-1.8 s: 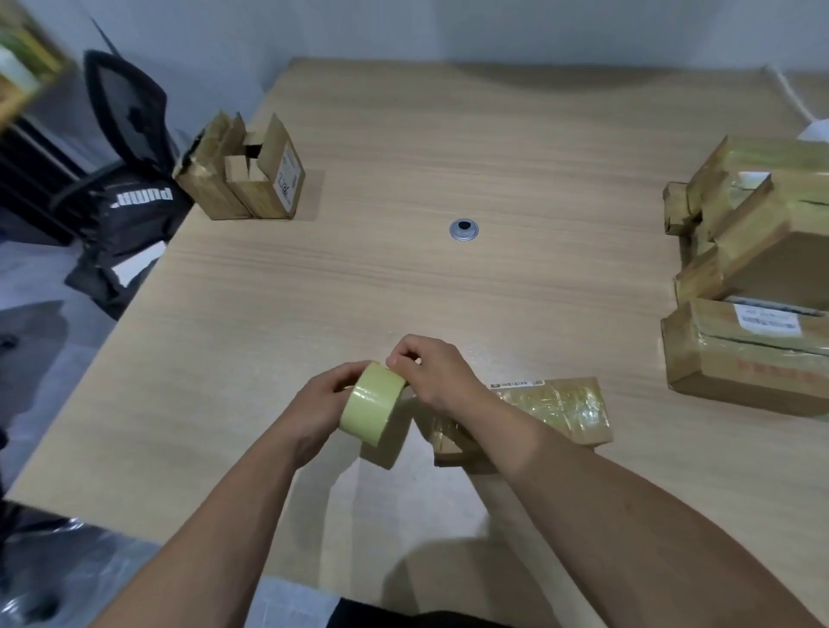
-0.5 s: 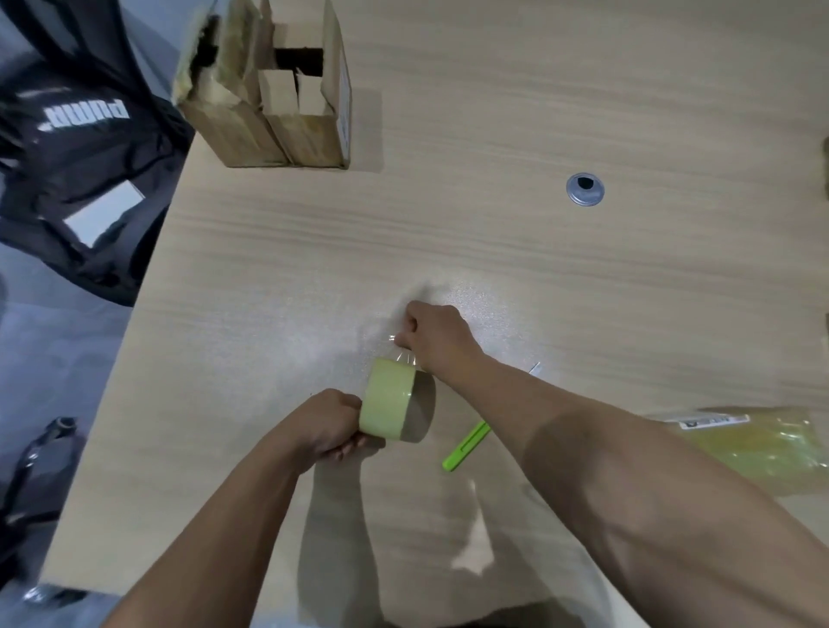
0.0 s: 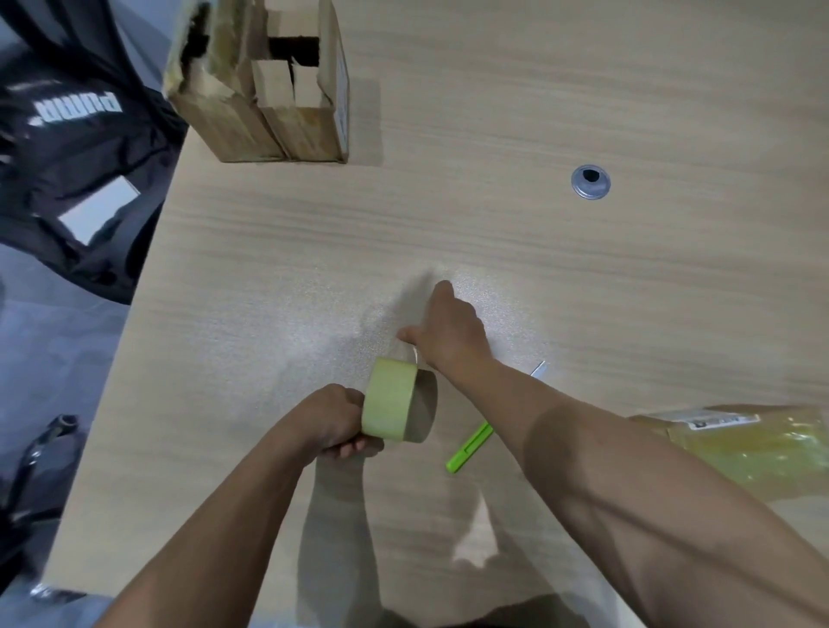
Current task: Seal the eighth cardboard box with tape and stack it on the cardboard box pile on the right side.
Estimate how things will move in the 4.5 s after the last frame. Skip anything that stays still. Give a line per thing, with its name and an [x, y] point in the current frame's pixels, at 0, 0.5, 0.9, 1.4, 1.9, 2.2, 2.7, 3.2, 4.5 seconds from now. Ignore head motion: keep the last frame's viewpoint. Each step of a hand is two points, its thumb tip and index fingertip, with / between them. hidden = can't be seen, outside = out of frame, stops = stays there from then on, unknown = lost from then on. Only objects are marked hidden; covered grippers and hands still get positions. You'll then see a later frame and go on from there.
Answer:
long taped cardboard box with white label: [738, 451] [738, 451] [738, 451] [738, 451] [715, 468] [709, 448] [695, 439] stops
left hand: [359, 427]/[373, 433] [357, 424]/[360, 436] [345, 399]/[346, 421] [430, 461]/[437, 477] [659, 438]/[658, 457] [725, 444]/[668, 420] [688, 429]/[648, 399] [636, 423]/[643, 399] [625, 407]/[644, 437]
right hand: [400, 329]/[432, 307] [421, 329]/[431, 326] [455, 347]/[451, 348] [565, 389]/[551, 392] [790, 389]/[758, 365] [757, 441]/[793, 391] [751, 432]/[782, 387] [782, 430]/[806, 385] [812, 426]/[799, 397]

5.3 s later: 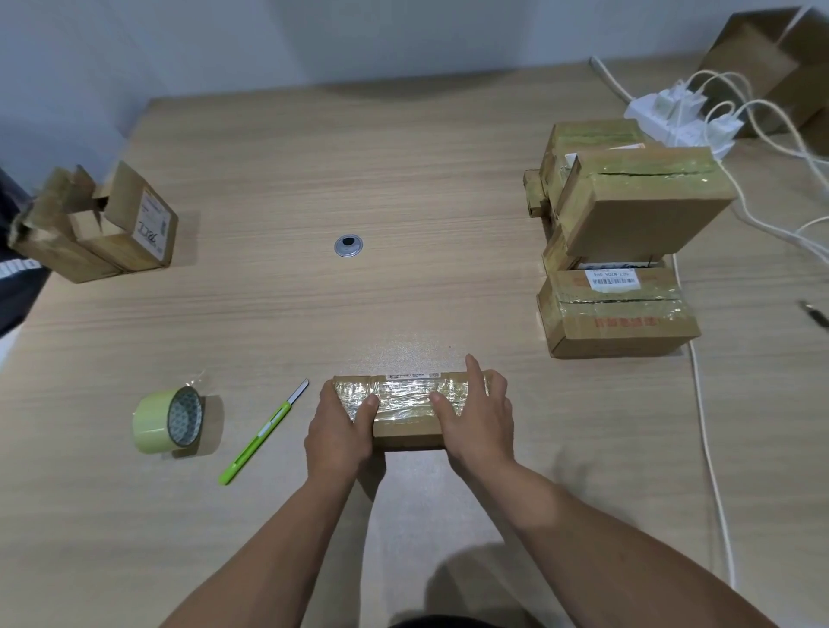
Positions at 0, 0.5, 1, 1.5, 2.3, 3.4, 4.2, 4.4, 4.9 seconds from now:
long taped cardboard box with white label: [407, 409] [407, 406] [408, 408] [409, 408] [413, 407] [383, 383] [368, 391] [367, 392] [374, 390]
left hand: [369, 393]/[346, 386] [402, 396]/[325, 376] [354, 395]/[348, 383] [334, 395]/[346, 380] [337, 415]/[356, 385] [338, 335]/[349, 318] [326, 350]/[348, 363] [319, 353]/[344, 371] [339, 342]/[355, 350]
right hand: [437, 389]/[472, 352] [420, 388]/[472, 353] [455, 386]/[486, 352] [484, 381]/[487, 363] [490, 396]/[483, 369] [413, 317]/[399, 316] [385, 333]/[383, 347] [393, 331]/[385, 314] [376, 332]/[374, 331]

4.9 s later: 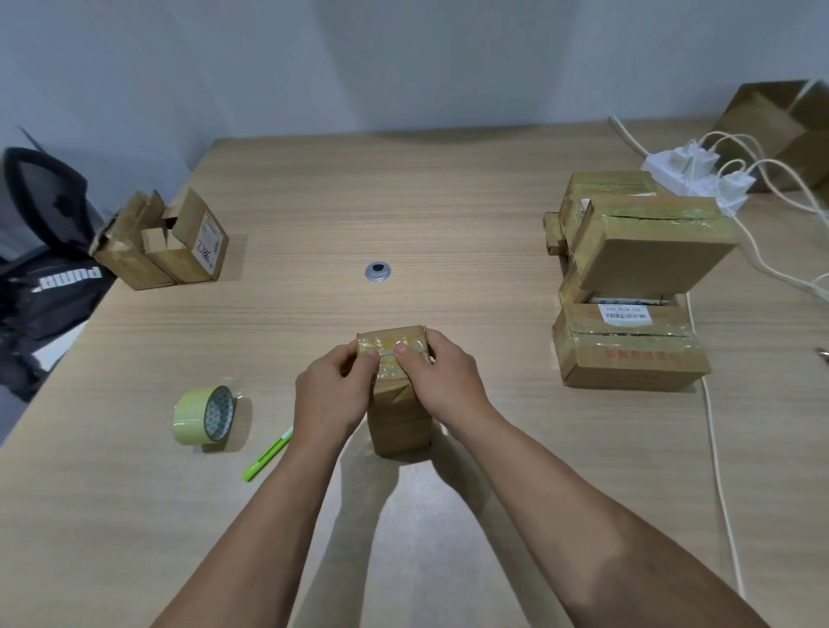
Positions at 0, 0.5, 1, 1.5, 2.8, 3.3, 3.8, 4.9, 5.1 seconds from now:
long taped cardboard box with white label: [396, 391] [396, 389] [399, 387] [394, 391] [383, 389] [404, 406] [403, 417] stops
left hand: [368, 347]/[381, 356] [362, 329]/[370, 354] [370, 334]/[388, 342] [358, 374]/[371, 342] [324, 370]/[336, 341] [323, 411]/[340, 396] [390, 412]/[343, 400] [367, 398]/[342, 408] [354, 400]/[339, 408]
right hand: [401, 341]/[399, 341] [414, 334]/[415, 364] [421, 340]/[410, 356] [421, 366]/[413, 340] [431, 373]/[434, 363] [464, 384]/[486, 375] [425, 401]/[481, 377] [421, 395]/[473, 380] [436, 394]/[470, 384]

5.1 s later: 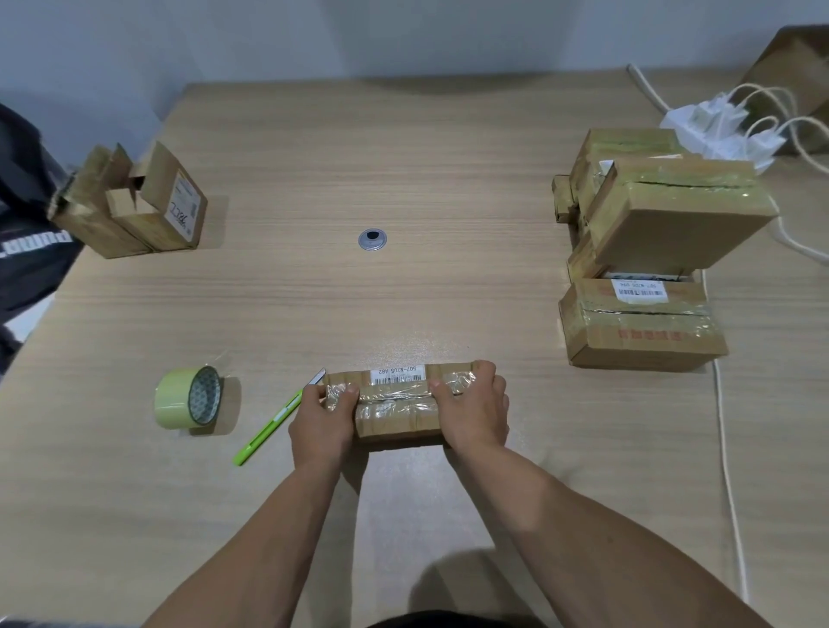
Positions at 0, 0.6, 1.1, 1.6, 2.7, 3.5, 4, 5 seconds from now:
long taped cardboard box with white label: [398, 403] [401, 403] [402, 401] [402, 403] [406, 405] [404, 406] [398, 393] [394, 352]
left hand: [349, 383]/[333, 391] [320, 392]/[338, 400] [372, 397]/[338, 383] [346, 403]/[342, 382] [328, 392]/[340, 398] [342, 427]/[362, 391] [319, 396]/[334, 382] [368, 323]/[368, 319]
right hand: [437, 377]/[473, 365] [477, 372]/[475, 361] [438, 389]/[470, 367] [470, 388]/[476, 366] [474, 367]/[472, 386] [478, 414]/[465, 387] [485, 361]/[479, 345] [405, 316]/[423, 331]

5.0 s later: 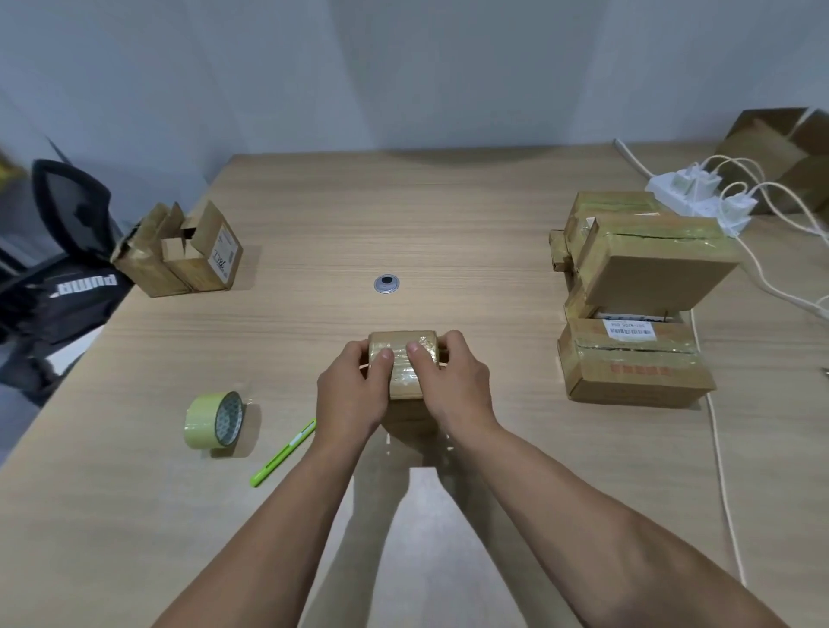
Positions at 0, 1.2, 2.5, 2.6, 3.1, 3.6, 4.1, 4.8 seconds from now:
long taped cardboard box with white label: [403, 373] [407, 377] [407, 433] [405, 436] [406, 442] [405, 440] [408, 429] [437, 402]
left hand: [381, 347]/[382, 345] [364, 340]/[372, 366] [345, 396]/[356, 418] [375, 409]/[358, 421] [353, 424]/[352, 435] [335, 436]/[356, 434] [325, 421]/[333, 441] [350, 409]/[368, 408]
right hand: [413, 341]/[429, 356] [436, 329]/[444, 359] [437, 401]/[486, 386] [424, 411]/[480, 389] [446, 413]/[474, 390] [472, 406]/[469, 395] [481, 414]/[475, 412] [512, 406]/[503, 396]

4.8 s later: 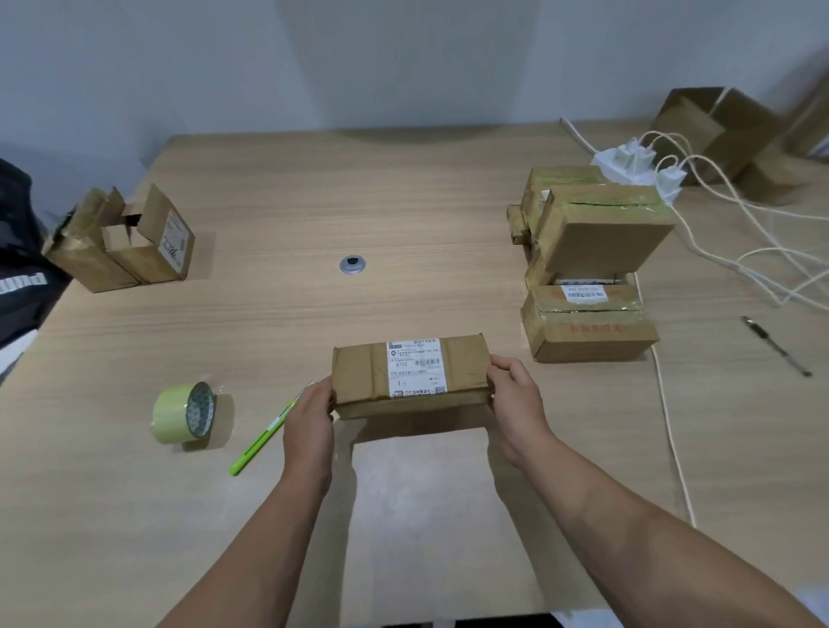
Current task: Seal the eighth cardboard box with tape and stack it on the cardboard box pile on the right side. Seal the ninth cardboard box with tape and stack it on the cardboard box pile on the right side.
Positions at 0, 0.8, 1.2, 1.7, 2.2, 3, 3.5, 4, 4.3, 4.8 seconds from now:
long taped cardboard box with white label: [412, 375] [554, 309] [567, 302] [567, 301] [572, 288] [572, 288] [572, 288] hidden hidden hidden
left hand: [332, 385]/[349, 382] [525, 303]/[544, 302] [548, 282]/[564, 284] [542, 293]/[524, 288] [504, 361]/[489, 354] [196, 502]/[193, 487] [125, 506]/[127, 495] [103, 428]/[106, 420] [89, 365]/[93, 359] [92, 294]/[101, 291]
right hand: [486, 369]/[478, 360] [676, 296]/[666, 283] [684, 284]/[678, 274] [687, 300]/[688, 294] [603, 354]/[585, 354] [315, 441]/[314, 433] [274, 416]/[263, 426] [225, 367]/[218, 371] [181, 326]/[178, 330] [166, 276]/[177, 283]

